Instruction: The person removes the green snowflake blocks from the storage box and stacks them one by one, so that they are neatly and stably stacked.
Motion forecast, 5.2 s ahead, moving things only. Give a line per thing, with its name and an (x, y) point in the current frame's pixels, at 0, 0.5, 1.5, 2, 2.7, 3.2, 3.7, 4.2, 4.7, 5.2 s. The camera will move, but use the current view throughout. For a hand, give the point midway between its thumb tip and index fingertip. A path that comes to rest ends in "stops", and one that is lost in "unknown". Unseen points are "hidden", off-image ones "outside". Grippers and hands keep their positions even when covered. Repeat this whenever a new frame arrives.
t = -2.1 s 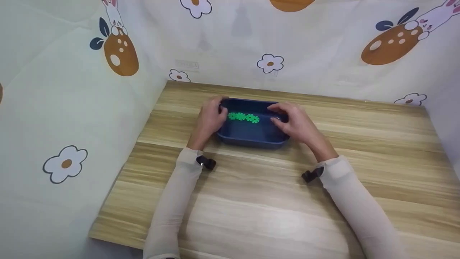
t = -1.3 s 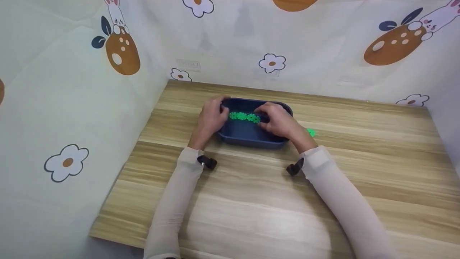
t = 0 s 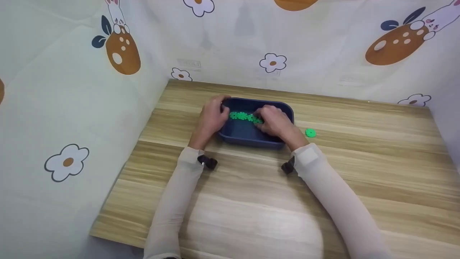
green snowflake block: (257, 121) (258, 122) (263, 120) (268, 116) (283, 118) (290, 120) (302, 120) (311, 120) (312, 127) (311, 131)
right hand: (252, 123) (255, 125) (257, 123) (263, 120) (277, 121) (285, 124) (297, 123) (305, 124) (307, 131) (307, 134)

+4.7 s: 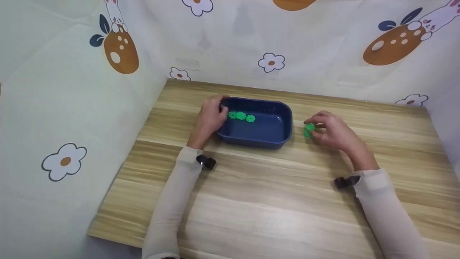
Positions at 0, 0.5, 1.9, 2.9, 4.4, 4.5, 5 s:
right hand: (305, 131) (305, 134) (305, 135) (304, 135) (268, 113) (265, 113) (254, 116)

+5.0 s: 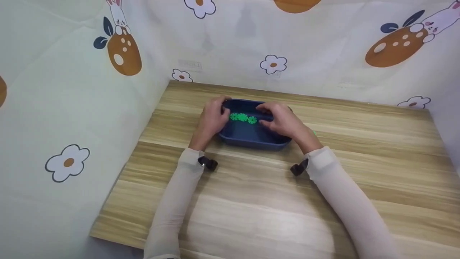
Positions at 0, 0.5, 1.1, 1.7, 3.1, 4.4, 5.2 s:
green snowflake block: (252, 120) (252, 120) (253, 122) (254, 124) (267, 119) (295, 122) (312, 128)
right hand: (256, 118) (248, 122) (247, 123) (249, 126) (262, 122) (292, 125) (309, 129)

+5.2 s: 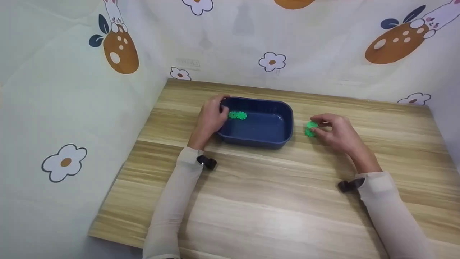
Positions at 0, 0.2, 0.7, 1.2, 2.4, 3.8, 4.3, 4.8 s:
right hand: (308, 127) (308, 129) (306, 134) (307, 135) (308, 136) (267, 114) (251, 114) (241, 118)

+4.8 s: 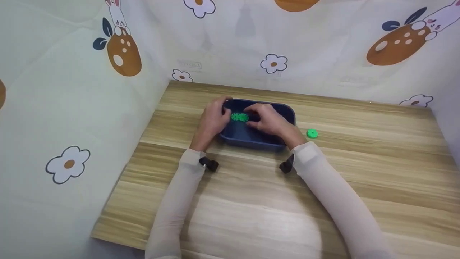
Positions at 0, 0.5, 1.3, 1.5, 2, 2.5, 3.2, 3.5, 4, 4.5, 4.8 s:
green snowflake block: (244, 117) (244, 119) (248, 122) (249, 120) (255, 114) (266, 116) (275, 120) (278, 122) (291, 123) (302, 124) (309, 125)
right hand: (243, 119) (240, 121) (243, 123) (244, 122) (250, 117) (260, 120) (269, 123) (273, 125) (286, 126) (298, 127) (304, 128)

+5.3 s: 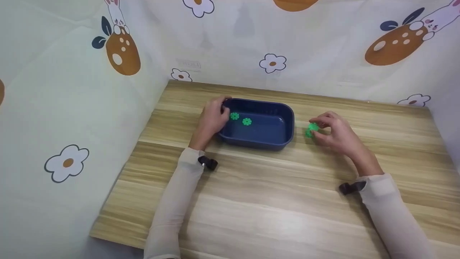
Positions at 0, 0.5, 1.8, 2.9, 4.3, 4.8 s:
right hand: (308, 130) (309, 134) (307, 135) (307, 135) (309, 132) (296, 122)

